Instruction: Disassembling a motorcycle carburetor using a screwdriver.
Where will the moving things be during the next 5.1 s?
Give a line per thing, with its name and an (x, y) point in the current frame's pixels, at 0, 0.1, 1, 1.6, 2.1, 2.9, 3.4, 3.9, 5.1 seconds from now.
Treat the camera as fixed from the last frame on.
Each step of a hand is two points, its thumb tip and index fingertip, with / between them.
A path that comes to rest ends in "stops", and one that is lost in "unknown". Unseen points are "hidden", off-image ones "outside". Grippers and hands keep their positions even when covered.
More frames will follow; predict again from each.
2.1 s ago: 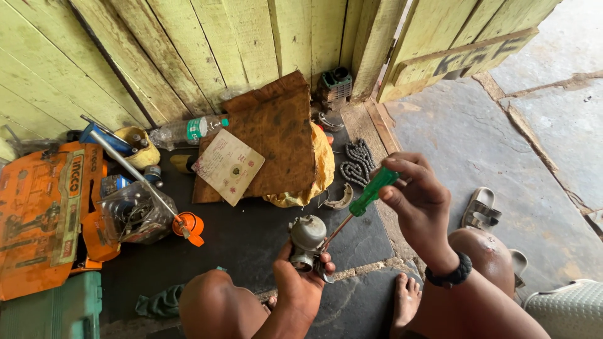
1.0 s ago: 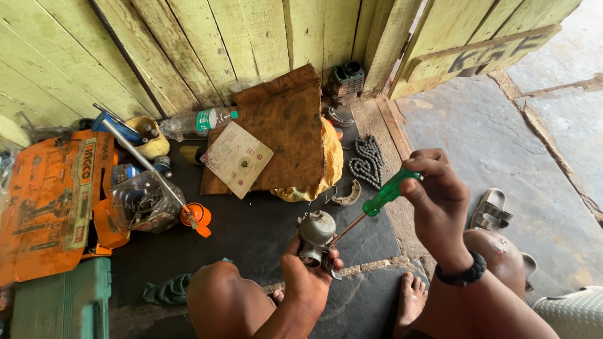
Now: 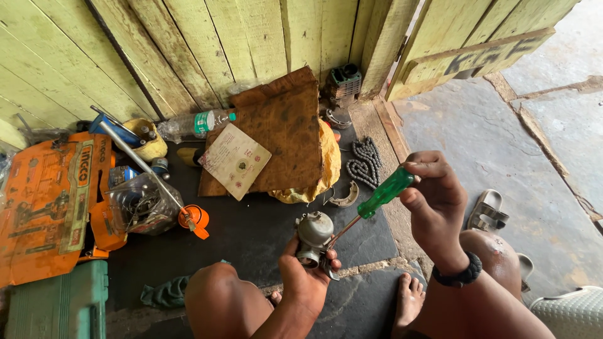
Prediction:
right hand: (407, 195)/(408, 175) (398, 192)/(409, 176) (408, 187)/(407, 168) (398, 189)/(412, 171) (407, 191)/(413, 172) (419, 178)/(413, 160) (424, 176)/(415, 161) (427, 176)/(416, 162) (421, 184)/(418, 169)

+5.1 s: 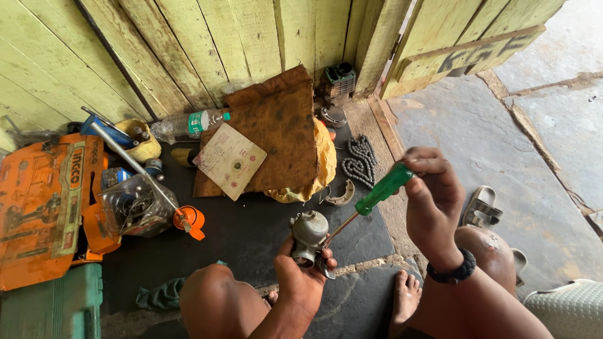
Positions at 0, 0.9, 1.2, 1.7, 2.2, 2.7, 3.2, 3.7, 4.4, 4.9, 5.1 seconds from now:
right hand: (414, 183)/(411, 168) (415, 175)/(408, 162) (398, 182)/(407, 164) (402, 181)/(410, 167) (409, 175)/(415, 170) (403, 179)/(414, 176) (408, 179)/(412, 170) (406, 180)/(409, 172) (416, 176)/(406, 165) (402, 183)/(408, 170) (409, 176)/(407, 156)

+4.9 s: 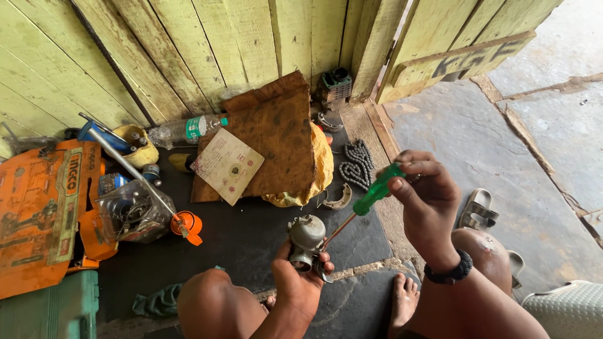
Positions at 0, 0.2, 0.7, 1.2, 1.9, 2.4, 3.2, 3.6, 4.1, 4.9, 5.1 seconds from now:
green-handled screwdriver: (365, 202) (361, 200) (363, 200) (363, 201) (363, 200) (364, 199) (365, 197) (369, 197) (401, 176) (352, 211) (354, 212)
metal carburetor body with white float: (304, 255) (304, 255) (303, 254) (303, 255) (303, 255) (303, 255) (303, 256) (281, 233) (295, 197) (297, 210) (295, 210)
round metal float bowl: (307, 231) (307, 231) (306, 230) (306, 231) (307, 231) (307, 231) (306, 230) (290, 211) (332, 193) (332, 201) (334, 208)
left hand: (288, 240)/(311, 232) (288, 240)/(311, 232) (287, 239)/(310, 231) (287, 240)/(312, 234) (286, 239)/(312, 232) (287, 240)/(310, 232) (287, 239)/(310, 232) (248, 220)/(287, 211) (329, 207)/(291, 186) (331, 222)/(286, 195) (303, 207)/(292, 198)
right hand: (396, 185)/(402, 173) (403, 178)/(401, 158) (395, 182)/(400, 162) (403, 178)/(403, 163) (413, 177)/(402, 164) (405, 180)/(398, 164) (403, 177)/(396, 156) (414, 179)/(418, 156) (406, 160)/(398, 161) (342, 206)/(331, 192) (336, 203)/(330, 200)

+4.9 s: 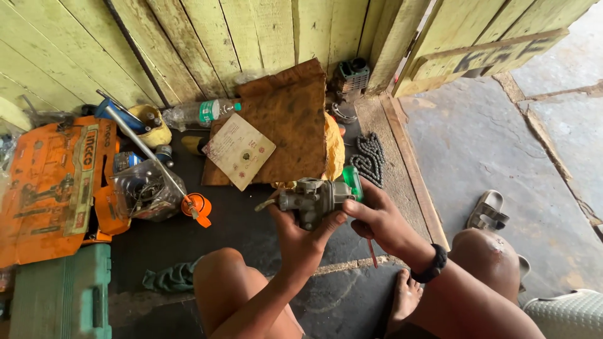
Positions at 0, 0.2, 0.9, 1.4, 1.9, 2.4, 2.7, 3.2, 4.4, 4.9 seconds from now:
green-handled screwdriver: (360, 205) (361, 207) (367, 206) (378, 200) (353, 203) (341, 258) (341, 257) (333, 262) (337, 258) (345, 258)
metal carburetor body with white float: (305, 201) (302, 200) (296, 194) (288, 193) (292, 195) (290, 194) (295, 197) (297, 197) (299, 200) (300, 201)
round metal float bowl: (340, 194) (340, 200) (368, 191) (373, 186) (341, 210) (334, 261) (335, 255) (331, 259) stops
left hand: (339, 215)/(295, 185) (310, 199)/(300, 189) (274, 181)/(303, 182) (264, 182)/(292, 180) (269, 183)/(298, 181) (268, 184)/(297, 182) (271, 185)/(302, 185) (275, 186)/(304, 185) stops
right hand: (350, 200)/(339, 185) (345, 196)/(338, 193) (390, 190)/(354, 180) (390, 166)/(361, 166) (356, 177)/(345, 183) (328, 258)/(330, 254) (328, 256)/(333, 250) (327, 262)/(337, 252) (332, 259)/(340, 255) (338, 255)/(351, 251)

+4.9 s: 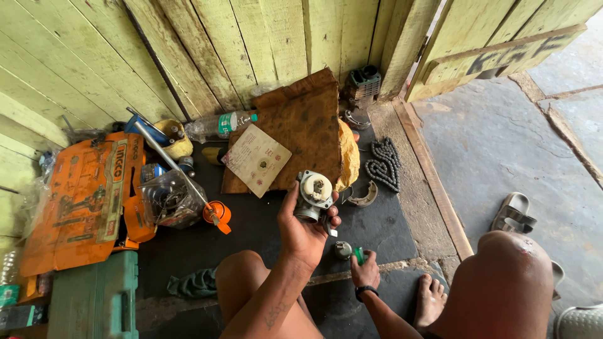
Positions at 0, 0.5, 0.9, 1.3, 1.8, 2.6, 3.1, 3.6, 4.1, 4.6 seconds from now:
metal carburetor body with white float: (314, 196) (316, 188) (327, 203) (339, 203) (365, 171) (360, 178) (351, 183) stops
left hand: (291, 184)/(320, 183) (297, 181)/(323, 178) (298, 191)/(339, 185) (297, 185)/(354, 198) (313, 221)/(361, 237) (353, 209)/(362, 190) (352, 219)/(341, 176) (346, 215)/(337, 177) (348, 221)/(341, 176) (348, 219)/(342, 178)
right hand: (354, 256)/(367, 252) (362, 253)/(374, 248) (372, 183)/(367, 180) (351, 219)/(330, 166) (367, 184)/(366, 142) (386, 205)/(407, 139) (376, 224)/(388, 154) (369, 219)/(385, 162) (371, 220)/(381, 165) (371, 219)/(383, 159)

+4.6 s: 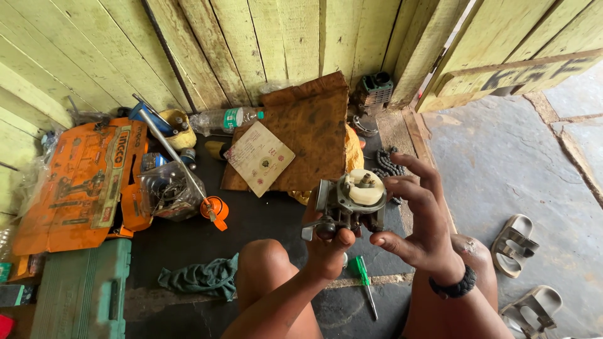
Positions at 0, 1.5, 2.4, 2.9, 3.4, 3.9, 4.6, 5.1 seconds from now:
right hand: (373, 241)/(390, 179) (373, 241)/(389, 183) (372, 241)/(387, 186) (372, 243)/(383, 186) (374, 243)/(393, 187) (359, 245)/(383, 195) (372, 241)/(398, 188) (374, 238)/(402, 191)

